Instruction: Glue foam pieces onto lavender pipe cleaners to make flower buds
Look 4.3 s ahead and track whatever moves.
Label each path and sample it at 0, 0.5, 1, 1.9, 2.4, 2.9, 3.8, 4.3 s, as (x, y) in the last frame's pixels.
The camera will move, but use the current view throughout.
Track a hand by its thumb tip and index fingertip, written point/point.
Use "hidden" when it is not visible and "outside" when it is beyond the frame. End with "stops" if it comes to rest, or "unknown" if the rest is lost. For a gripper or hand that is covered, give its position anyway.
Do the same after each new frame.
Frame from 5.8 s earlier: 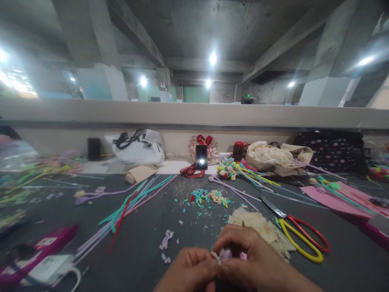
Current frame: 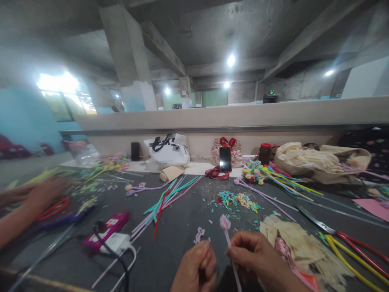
right hand: (226, 253)/(233, 262) (225, 254)/(232, 263) (226, 257)/(232, 265) (224, 253)/(230, 262) (230, 251)/(235, 261) (232, 252)/(233, 260) (234, 233)/(237, 240) (235, 233)/(239, 243)

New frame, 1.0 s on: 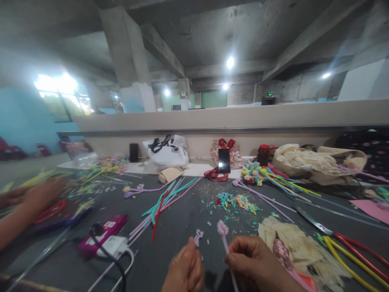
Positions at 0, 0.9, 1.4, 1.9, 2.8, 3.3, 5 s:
lavender pipe cleaner with flower bud: (226, 247) (224, 243) (231, 242) (229, 240) (229, 243) (231, 244) (235, 253)
right hand: (224, 259)/(230, 267) (222, 255)/(229, 264) (229, 253)/(233, 263) (231, 254)/(232, 262) (232, 235)/(236, 242) (234, 235)/(237, 245) (244, 268)/(231, 241)

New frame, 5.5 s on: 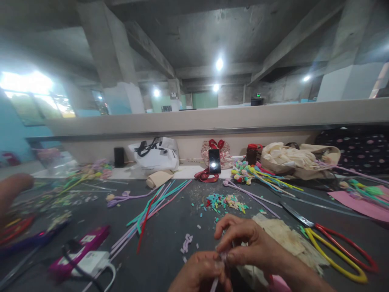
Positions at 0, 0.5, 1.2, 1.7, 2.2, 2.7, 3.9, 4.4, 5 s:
lavender pipe cleaner with flower bud: (221, 263) (213, 253) (218, 234) (221, 233) (232, 221) (237, 221) (240, 225) (242, 225) (244, 226)
right hand: (226, 264)/(219, 254) (233, 222)/(224, 222) (217, 238)/(222, 251) (222, 236)/(225, 250) (232, 225)/(234, 241) (237, 227)/(240, 236) (240, 229)/(243, 238) stops

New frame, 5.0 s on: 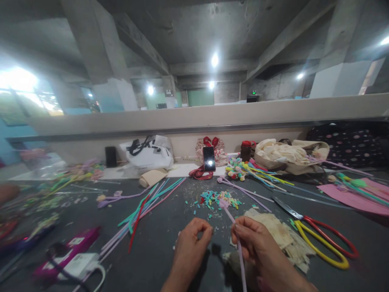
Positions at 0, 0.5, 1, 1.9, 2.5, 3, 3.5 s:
lavender pipe cleaner with flower bud: (234, 221) (233, 222) (233, 224) (234, 225) (235, 225) (216, 229) (196, 239)
left hand: (209, 229)/(212, 238) (212, 233)/(212, 235) (208, 226)/(206, 247) (213, 237)/(213, 228) (210, 228)/(212, 221) (209, 225)/(213, 233) (198, 242)/(198, 249)
right hand: (233, 225)/(236, 234) (233, 225)/(235, 235) (233, 227)/(235, 237) (233, 229)/(236, 238) (233, 227)/(236, 236) (217, 235)/(219, 245) (192, 257)/(200, 266)

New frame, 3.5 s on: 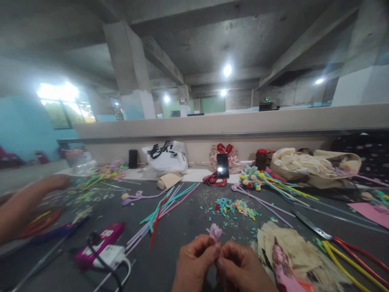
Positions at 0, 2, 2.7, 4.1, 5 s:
lavender pipe cleaner with flower bud: (216, 243) (247, 276) (260, 259) (248, 246) (230, 248)
pink hot glue gun: (286, 273) (286, 273) (307, 287) (315, 269) (260, 255)
left hand: (219, 247)/(219, 255) (252, 283)/outside (263, 245)/(265, 251) (247, 241)/(250, 248) (230, 244)/(232, 259)
right hand: (215, 261)/(221, 272) outside/(306, 289) outside/(305, 285) (286, 244)/(270, 243) (236, 240)/(232, 248)

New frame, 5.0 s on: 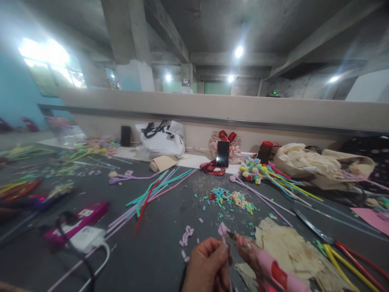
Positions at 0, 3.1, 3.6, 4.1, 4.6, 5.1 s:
lavender pipe cleaner with flower bud: (226, 246) (158, 269) (156, 268) (157, 266) (157, 266) (163, 262)
pink hot glue gun: (267, 265) (222, 250) stops
left hand: (227, 243)/(226, 258) (162, 260)/(160, 280) (159, 259)/(156, 276) (160, 259)/(158, 277) (159, 259)/(158, 275) (168, 253)/(165, 274)

